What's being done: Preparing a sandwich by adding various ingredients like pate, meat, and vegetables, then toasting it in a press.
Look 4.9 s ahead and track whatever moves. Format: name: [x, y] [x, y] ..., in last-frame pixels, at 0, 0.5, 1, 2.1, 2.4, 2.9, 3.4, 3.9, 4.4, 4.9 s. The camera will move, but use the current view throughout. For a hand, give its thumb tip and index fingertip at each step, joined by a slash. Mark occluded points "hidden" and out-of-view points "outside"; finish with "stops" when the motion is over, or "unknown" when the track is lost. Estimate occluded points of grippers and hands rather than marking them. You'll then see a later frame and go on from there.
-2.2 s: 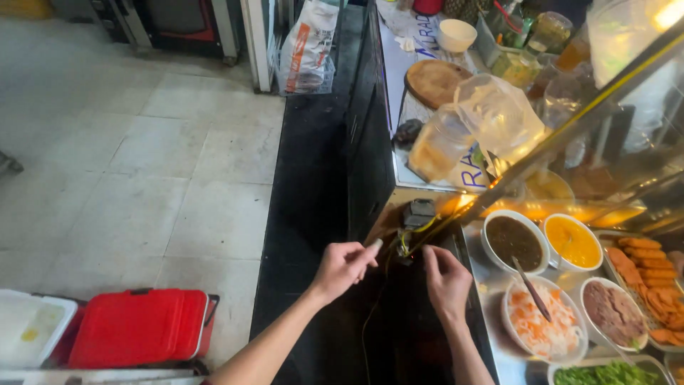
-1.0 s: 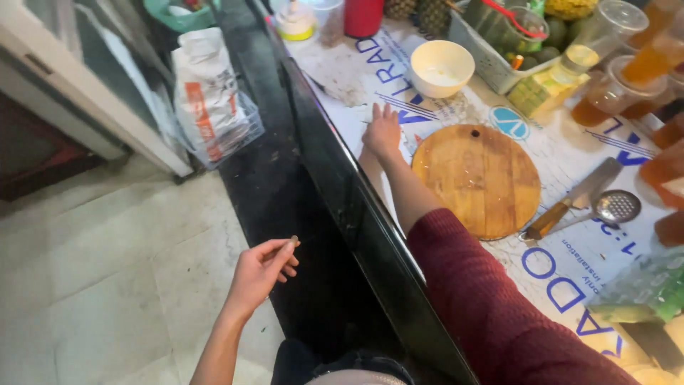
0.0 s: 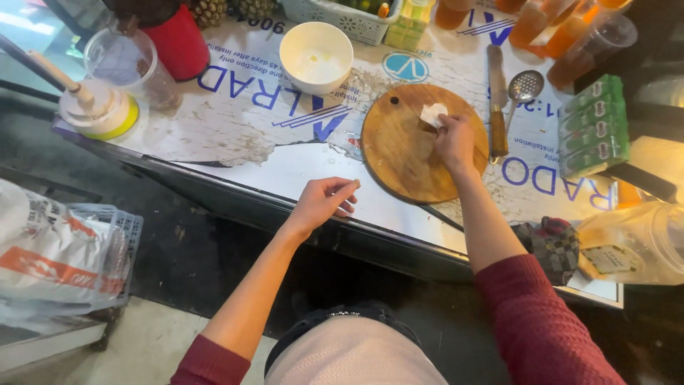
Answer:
round wooden cutting board: [421, 143] [421, 143] [421, 143] [421, 143] [421, 143] [421, 143] [421, 143] [421, 143] [430, 147] [477, 104]
wooden-handled knife: [497, 102] [497, 102] [497, 102] [497, 102] [497, 102] [496, 96] [505, 84] [506, 82] [503, 89] [500, 88]
crumpled white tissue: [433, 114] [427, 93] [438, 127] [365, 178] [375, 185] [506, 187] [497, 203] stops
metal slotted spoon: [522, 93] [522, 93] [522, 93] [522, 93] [522, 93] [522, 93] [522, 93] [557, 104] [544, 103] [544, 103]
left hand: [359, 184]/[359, 187] [366, 152]/[349, 147] [350, 129]/[347, 141] [328, 141]/[328, 141] [364, 138]/[364, 134] [505, 139]/[495, 128] [514, 136]/[509, 128] [523, 133]/[522, 121] [395, 106]/[380, 122] [425, 80]/[424, 96]
right hand: [442, 128]/[438, 116] [435, 104]/[429, 97] [452, 143]/[444, 134] [382, 178]/[365, 172] [395, 184]/[384, 176] [525, 194]/[512, 184] [527, 144]/[528, 132] [518, 155]/[522, 149] [485, 130]/[494, 125] [496, 131]/[501, 133]

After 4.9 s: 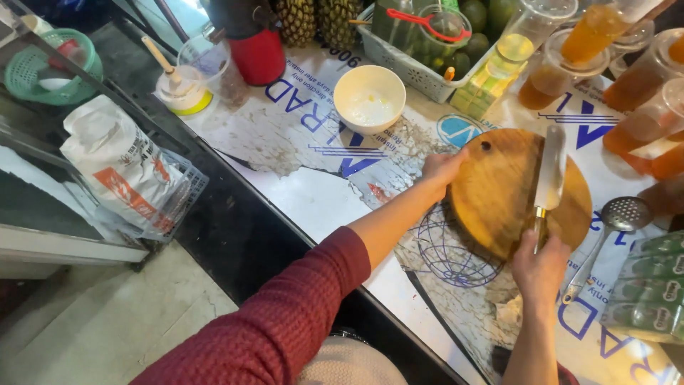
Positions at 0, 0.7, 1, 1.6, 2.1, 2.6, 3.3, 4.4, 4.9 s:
round wooden cutting board: [518, 195] [516, 180] [516, 180] [516, 180] [516, 180] [516, 180] [516, 180] [513, 184] [488, 152]
wooden-handled knife: [547, 187] [512, 188] [512, 188] [512, 188] [512, 188] [512, 188] [512, 188] [517, 178] hidden
crumpled white tissue: [510, 314] [515, 301] [392, 175] [380, 193] [389, 248] [384, 262] [437, 319] hidden hidden
left hand: [468, 150]/[464, 165] [332, 138]/[338, 147] [307, 141]/[313, 153] [275, 140]/[284, 150] [264, 132]/[273, 141] [284, 130]/[291, 135] [315, 159]/[322, 162] [485, 174]/[461, 176] [482, 160]/[485, 158]
right hand: [532, 232]/[541, 236] [502, 315]/[505, 305] [382, 187]/[383, 175] [358, 197]/[365, 190] [374, 248]/[381, 245] [385, 262]/[393, 258] [433, 315]/[438, 311] [503, 227]/[530, 226] unknown

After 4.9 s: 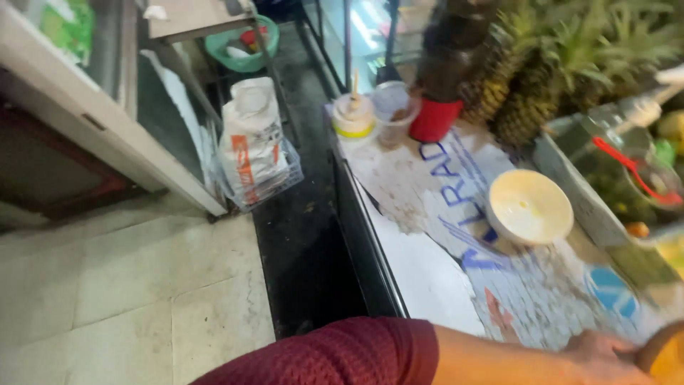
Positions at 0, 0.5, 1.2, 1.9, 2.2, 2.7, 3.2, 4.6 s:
round wooden cutting board: [665, 361] [304, 117] outside outside outside outside outside hidden
left hand: [652, 366]/[643, 354] [223, 136]/[239, 118] outside/[59, 1] outside outside [34, 14]/[15, 21] [67, 42]/[62, 59] [403, 222]/[409, 226]

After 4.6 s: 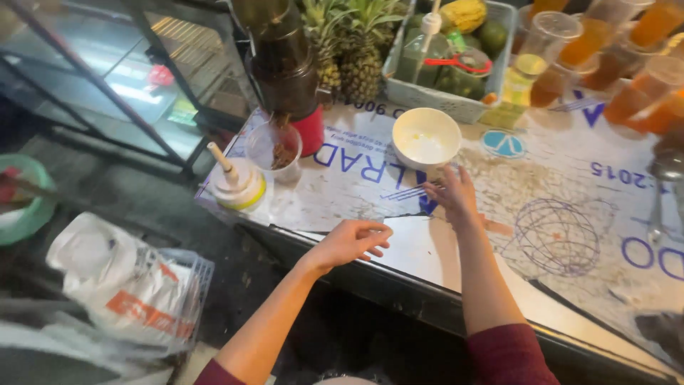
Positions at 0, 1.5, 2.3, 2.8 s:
dark checkered cloth: [663, 334] [663, 334] [681, 331] [674, 285]
left hand: [391, 231]/[389, 227] [258, 154]/[256, 157] [643, 343]/[637, 322] [681, 286]/[676, 295]
right hand: [450, 164]/[464, 167] [456, 197]/[451, 196] outside [669, 309]/[660, 309]

